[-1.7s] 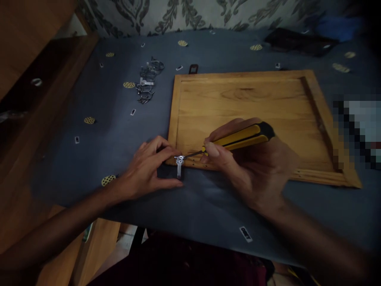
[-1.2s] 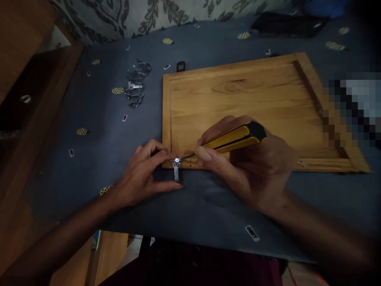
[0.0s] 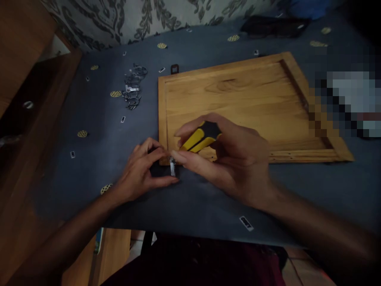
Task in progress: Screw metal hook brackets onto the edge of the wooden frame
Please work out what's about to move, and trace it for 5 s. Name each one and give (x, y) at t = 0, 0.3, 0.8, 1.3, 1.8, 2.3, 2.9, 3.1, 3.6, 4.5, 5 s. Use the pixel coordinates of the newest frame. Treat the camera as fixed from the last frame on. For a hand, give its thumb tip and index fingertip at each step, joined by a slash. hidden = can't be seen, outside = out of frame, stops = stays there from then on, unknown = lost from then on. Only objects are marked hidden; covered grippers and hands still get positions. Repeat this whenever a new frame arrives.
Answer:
yellow and black screwdriver: (198, 139) (181, 131) (195, 142) (203, 127) (197, 132) (192, 134) (187, 134) (187, 134) (201, 130) (189, 138) (187, 133)
right hand: (166, 152)/(188, 156) (162, 156)/(180, 158) (165, 155)/(190, 162) (167, 148)/(199, 152) (167, 150)/(195, 154) (165, 153)/(186, 152) (165, 152)/(182, 156) (157, 151)/(192, 150) (165, 150)/(204, 150) (153, 156)/(188, 153) (157, 156)/(185, 144)

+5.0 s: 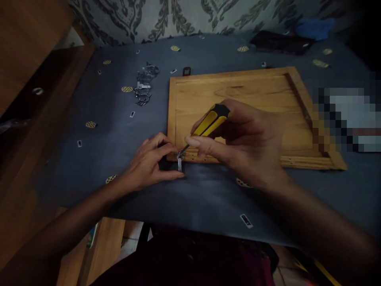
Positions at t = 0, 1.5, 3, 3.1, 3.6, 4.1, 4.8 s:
yellow and black screwdriver: (207, 126) (207, 136) (215, 130) (215, 130) (211, 133) (204, 135) hidden
right hand: (178, 144)/(201, 138) (180, 148)/(201, 149) (181, 146)/(215, 150) (181, 146)/(215, 150) (184, 146)/(205, 147) (175, 151)/(190, 140) unknown

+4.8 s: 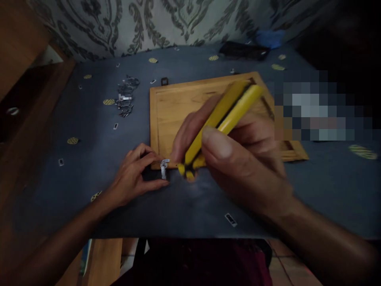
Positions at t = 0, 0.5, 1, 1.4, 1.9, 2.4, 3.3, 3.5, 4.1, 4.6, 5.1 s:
yellow and black screwdriver: (215, 131) (211, 148) (207, 160) (195, 139) (188, 140) (178, 140) (172, 141) (203, 113) (183, 133) (176, 145) (174, 148)

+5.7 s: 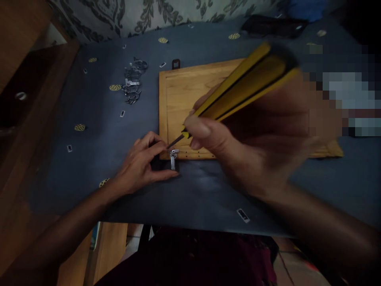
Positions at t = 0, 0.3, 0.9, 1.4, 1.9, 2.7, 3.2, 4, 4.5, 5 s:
yellow and black screwdriver: (235, 91) (206, 115) (196, 124) (193, 124) (206, 115) (182, 132) (215, 104) (189, 127) (172, 138) (232, 96)
right hand: (169, 128)/(197, 131) (171, 131)/(203, 136) (168, 139)/(190, 142) (162, 144)/(184, 146) (170, 128)/(207, 138) (162, 152)/(184, 153) (169, 129)/(208, 135) (165, 141)/(190, 146) (163, 155)/(184, 156) (176, 130)/(209, 134)

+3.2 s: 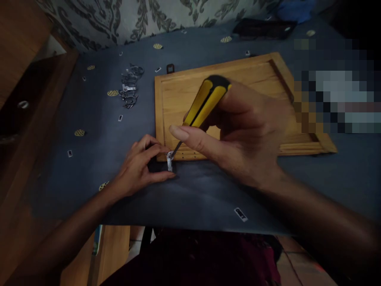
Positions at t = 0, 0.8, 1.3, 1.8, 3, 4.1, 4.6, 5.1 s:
yellow and black screwdriver: (201, 107) (180, 129) (164, 141) (215, 100) (180, 124) (192, 124) (185, 132) (185, 131)
right hand: (160, 132)/(198, 136) (158, 143)/(182, 147) (156, 157)/(176, 157) (166, 133)/(198, 135) (164, 146)/(170, 139) (165, 136)/(195, 139) (164, 143)/(178, 141) (158, 150)/(184, 148)

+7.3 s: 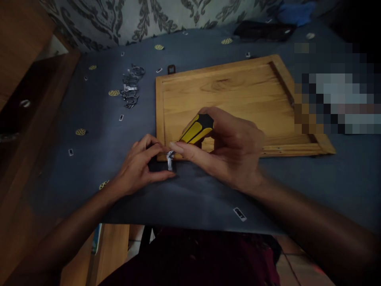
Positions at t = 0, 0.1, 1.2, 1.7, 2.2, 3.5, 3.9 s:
yellow and black screwdriver: (194, 132) (194, 133) (180, 130) (192, 117) (189, 120) (181, 132) (177, 121)
right hand: (166, 140)/(195, 148) (167, 140)/(194, 147) (159, 140)/(184, 149) (165, 135)/(189, 134) (163, 140)/(183, 135) (157, 148)/(178, 143) (161, 142)/(171, 135)

